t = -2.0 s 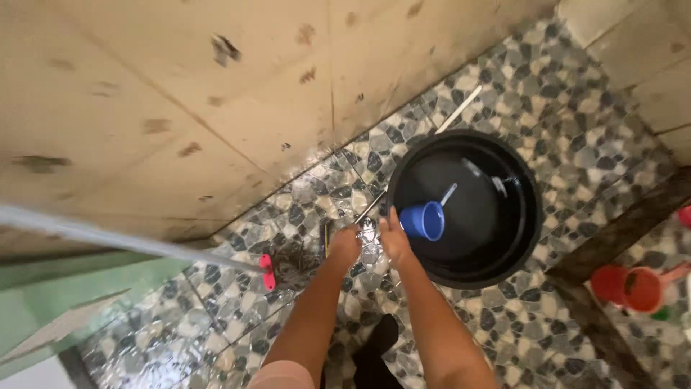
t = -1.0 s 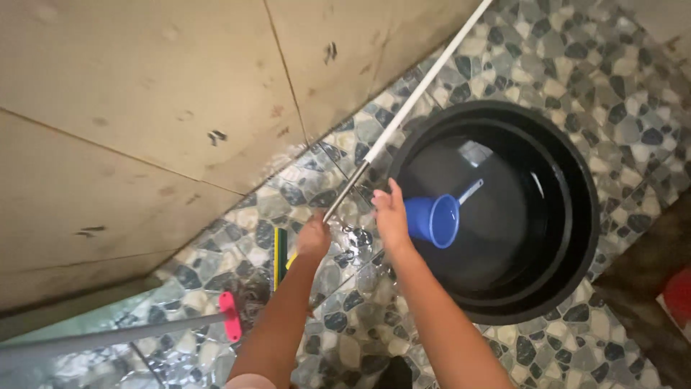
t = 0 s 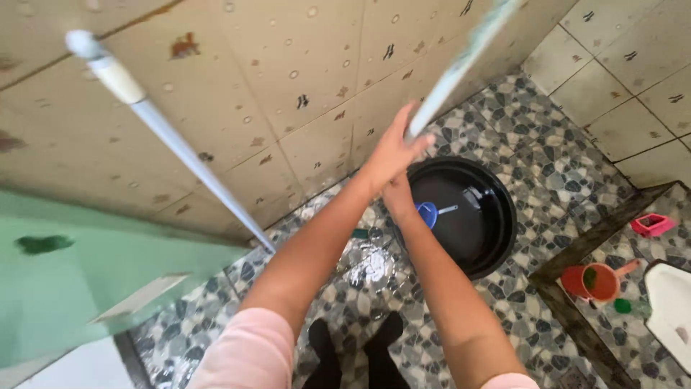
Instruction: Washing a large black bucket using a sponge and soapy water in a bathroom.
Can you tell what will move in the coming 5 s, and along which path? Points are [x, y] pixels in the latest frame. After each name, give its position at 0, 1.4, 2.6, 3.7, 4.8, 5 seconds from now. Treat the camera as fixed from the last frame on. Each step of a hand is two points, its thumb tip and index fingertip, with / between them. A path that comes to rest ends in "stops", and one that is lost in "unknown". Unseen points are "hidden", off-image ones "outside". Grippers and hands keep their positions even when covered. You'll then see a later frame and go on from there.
white-handled floor brush with green and yellow head: [408, 140] [356, 206] [318, 173] [228, 200] stops
large black bucket: [456, 217] [456, 217] [456, 217] [456, 217] [408, 209] [406, 208]
blue plastic water dipper: [428, 214] [428, 214] [428, 214] [428, 214] [393, 184] [392, 192]
left hand: [431, 138]/[416, 102] [378, 182]/[369, 188] [306, 130]/[290, 136] [395, 225]/[388, 205] [392, 254]/[387, 240] [388, 264]/[386, 249]
right hand: [379, 170]/[381, 156] [352, 198]/[359, 191] [334, 171]/[347, 149] [423, 230]/[439, 216] [398, 211]/[405, 205] [401, 219]/[402, 208]

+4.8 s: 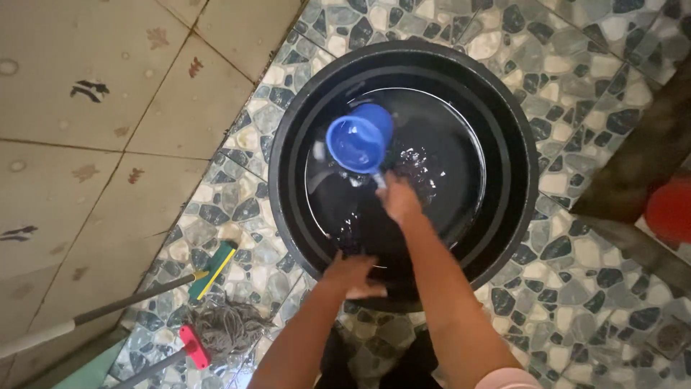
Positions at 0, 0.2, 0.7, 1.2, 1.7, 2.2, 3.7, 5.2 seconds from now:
large black bucket: [403, 175] [398, 173] [377, 179] [376, 290] hidden hidden hidden hidden
blue plastic water dipper: [361, 140] [362, 158] [462, 153] hidden hidden hidden hidden outside
left hand: [383, 295]/[373, 258] [382, 315]/[378, 272] [352, 281]/[354, 273] [362, 245]/[374, 238] [390, 176]/[402, 172] [377, 198]/[398, 178] [516, 218]/[524, 183] outside
right hand: [382, 191]/[394, 170] [392, 204]/[389, 182] [463, 170]/[444, 176] [522, 179]/[490, 178] [524, 219]/[529, 162] [518, 270]/[551, 220] outside outside

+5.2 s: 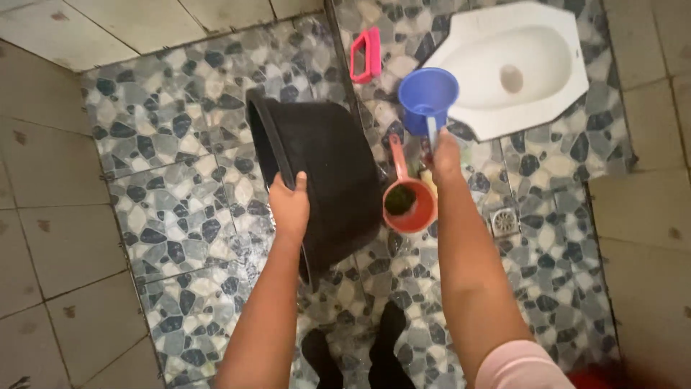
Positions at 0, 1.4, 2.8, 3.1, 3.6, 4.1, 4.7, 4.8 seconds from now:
large black bucket: [316, 184] [322, 176] [325, 172] [326, 178] [327, 177] [321, 175] [327, 176] [327, 175]
blue plastic water dipper: [428, 100] [414, 122] [489, 117] [489, 146] [412, 104] [421, 115] [425, 127] [422, 127]
left hand: [302, 173]/[296, 174] [297, 165]/[292, 162] [312, 168]/[304, 167] [318, 172]/[307, 168] [305, 173]/[299, 169] stops
right hand: [442, 131]/[431, 134] [434, 138]/[437, 122] [465, 165]/[477, 142] [462, 191]/[479, 166] [423, 149]/[423, 119] [449, 173]/[461, 149] [429, 163]/[452, 130] [429, 166]/[450, 127]

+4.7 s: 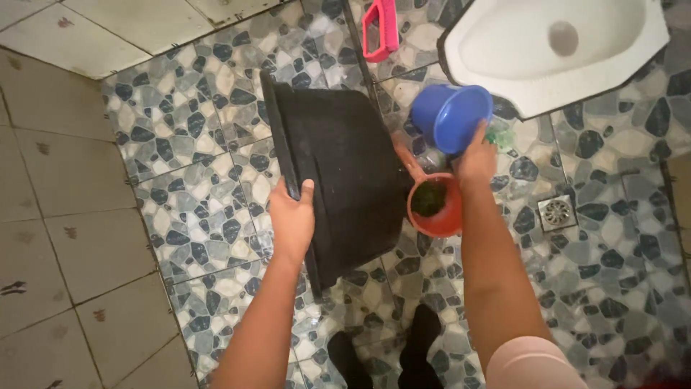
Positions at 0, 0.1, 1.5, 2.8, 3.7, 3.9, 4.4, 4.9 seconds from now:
large black bucket: [337, 182] [337, 179] [347, 183] [361, 179] [337, 183] [332, 175] [321, 172] [328, 182]
blue plastic water dipper: [453, 118] [451, 118] [436, 77] stops
orange plastic water dipper: [436, 203] [436, 203] [503, 217] [513, 175] stops
green scouring sponge: [429, 198] [429, 198] [495, 205] [503, 179] [335, 122] [326, 178] [302, 155] [299, 122]
left hand: [309, 179]/[304, 169] [309, 180]/[302, 172] [335, 188]/[329, 181] [342, 177]/[336, 171] [328, 194]/[318, 186] [328, 196]/[318, 189] [325, 201]/[319, 190] [354, 240]/[324, 228]
right hand: [459, 158]/[486, 120] [459, 161]/[483, 116] [536, 226]/[534, 225] [493, 176]/[496, 170] [330, 114]/[337, 97] [330, 190]/[333, 162] [315, 162]/[312, 139] [308, 108]/[305, 100]

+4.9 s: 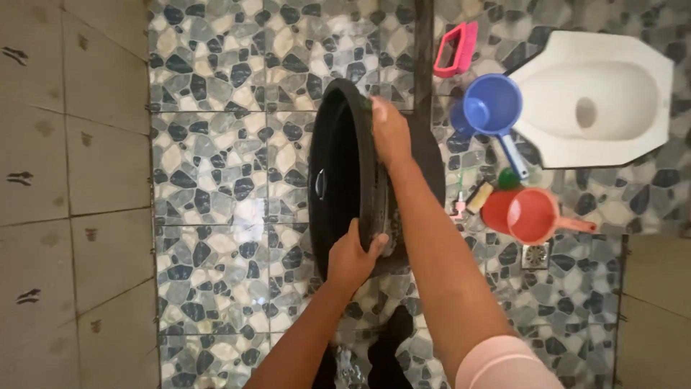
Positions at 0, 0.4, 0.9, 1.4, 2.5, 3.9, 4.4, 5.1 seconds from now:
large black bucket: [373, 178] [368, 187] [374, 159] [366, 166] [365, 170] [351, 162] [351, 174] [348, 178]
green scouring sponge: [380, 115] [369, 137] [370, 150] [371, 163] [382, 190] [371, 144] [368, 191] [335, 108]
left hand: [386, 239]/[354, 221] [371, 199]/[366, 186] [369, 126]/[345, 103] [351, 153]/[336, 129] [347, 157]/[335, 133] [340, 170]/[329, 142] [336, 178]/[328, 152] [338, 190]/[332, 170]
right hand: [378, 105]/[373, 97] [372, 144]/[370, 128] [367, 183]/[372, 157] [357, 186]/[362, 160] [378, 198]/[380, 187] [377, 146]/[378, 131] [356, 203]/[360, 184] [339, 106]/[339, 91]

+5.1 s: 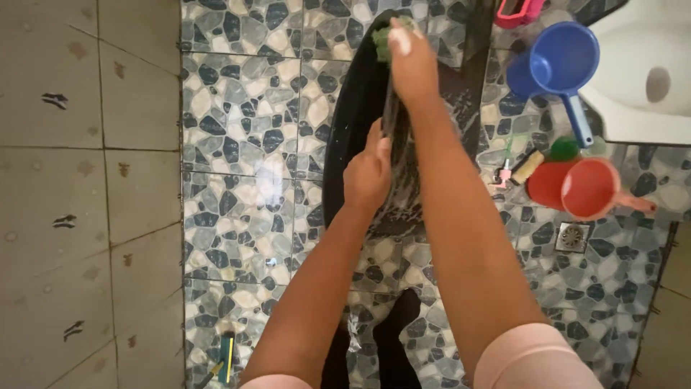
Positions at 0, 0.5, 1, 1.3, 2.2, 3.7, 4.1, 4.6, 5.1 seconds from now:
large black bucket: [397, 128] [403, 130] [402, 140] [396, 147] [387, 184] stops
green scouring sponge: [389, 41] [401, 189] [421, 111] [451, 114] [402, 152] [395, 110] [429, 130] [442, 161] [449, 205]
left hand: [384, 140]/[378, 116] [382, 142]/[374, 112] [382, 172]/[374, 143] [382, 188]/[372, 160] [391, 151]/[373, 141] [381, 173]/[375, 156] [387, 180]/[375, 163] [401, 192]/[372, 170] [390, 194]/[370, 171]
right hand: [395, 37]/[397, 19] [408, 201]/[409, 174] [413, 134]/[412, 103] [447, 128]/[450, 109] [386, 175]/[395, 150] [392, 115]/[389, 97] [421, 135]/[422, 118] [428, 163]/[438, 154] [440, 212]/[450, 189]

